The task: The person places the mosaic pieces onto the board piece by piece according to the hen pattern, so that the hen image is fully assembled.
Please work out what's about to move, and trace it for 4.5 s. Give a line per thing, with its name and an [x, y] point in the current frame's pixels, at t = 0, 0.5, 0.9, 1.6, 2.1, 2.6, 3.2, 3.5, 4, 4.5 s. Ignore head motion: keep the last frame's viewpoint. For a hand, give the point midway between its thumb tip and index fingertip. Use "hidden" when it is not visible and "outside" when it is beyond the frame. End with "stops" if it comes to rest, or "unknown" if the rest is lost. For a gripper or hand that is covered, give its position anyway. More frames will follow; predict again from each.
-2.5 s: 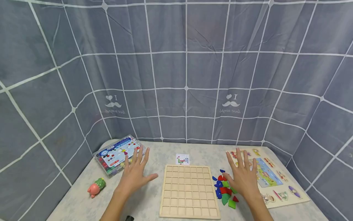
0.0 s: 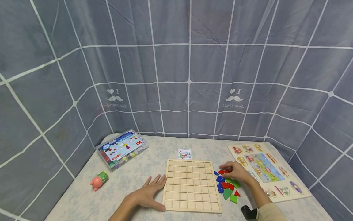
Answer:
red quarter-circle mosaic piece: [222, 173] [222, 172] [221, 171] [206, 168] [194, 167] [183, 168] [177, 169] stops
right hand: [219, 173] [219, 174] [218, 174] [203, 170] [191, 169] [180, 170] [175, 171] [175, 171] [177, 171] [183, 168]

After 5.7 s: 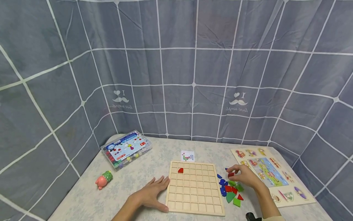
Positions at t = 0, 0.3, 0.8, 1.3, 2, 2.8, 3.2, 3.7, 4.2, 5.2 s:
white eye mosaic piece: [236, 180] [236, 180] [236, 179] [237, 180] [238, 180] [236, 178] [227, 175] [214, 174] [199, 174] [180, 176]
right hand: [226, 176] [232, 180] [233, 181] [234, 181] [234, 182] [233, 180] [224, 176] [211, 176] [196, 175] [178, 179]

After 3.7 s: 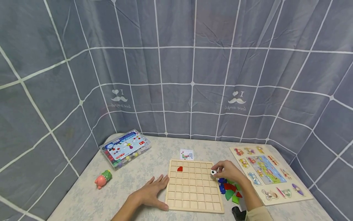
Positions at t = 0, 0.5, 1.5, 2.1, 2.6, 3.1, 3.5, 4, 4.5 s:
white eye mosaic piece: [213, 173] [199, 172] [179, 175] stops
right hand: [210, 174] [196, 174] [177, 177] [178, 177] [177, 177] [186, 176] [200, 171] [218, 170] [227, 173]

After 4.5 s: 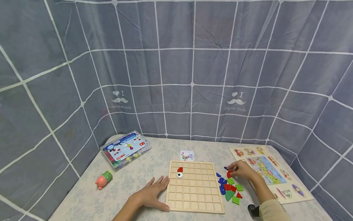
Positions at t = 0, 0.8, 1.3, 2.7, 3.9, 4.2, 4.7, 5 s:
red triangle mosaic piece: [231, 172] [234, 173] [234, 173] [202, 171] [174, 175] stops
right hand: [227, 173] [232, 175] [233, 176] [201, 173] [173, 177] stops

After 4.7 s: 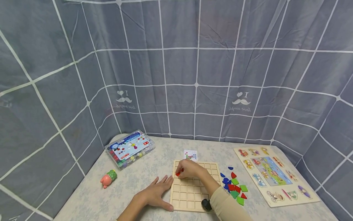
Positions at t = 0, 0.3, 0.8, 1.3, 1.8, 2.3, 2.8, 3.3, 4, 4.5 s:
right hand: [176, 177] [176, 177] [178, 176] [188, 176] [202, 176] [220, 178] [232, 183] stops

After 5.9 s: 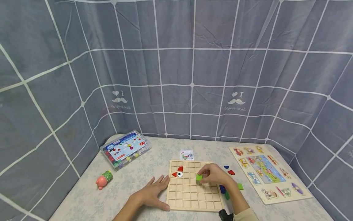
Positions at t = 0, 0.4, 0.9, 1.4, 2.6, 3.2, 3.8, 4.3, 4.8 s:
light green square mosaic piece: [199, 178] [190, 177] [181, 180] stops
right hand: [197, 180] [188, 179] [180, 182] [178, 183] [186, 182] [198, 182] [214, 181] [225, 183] [237, 188]

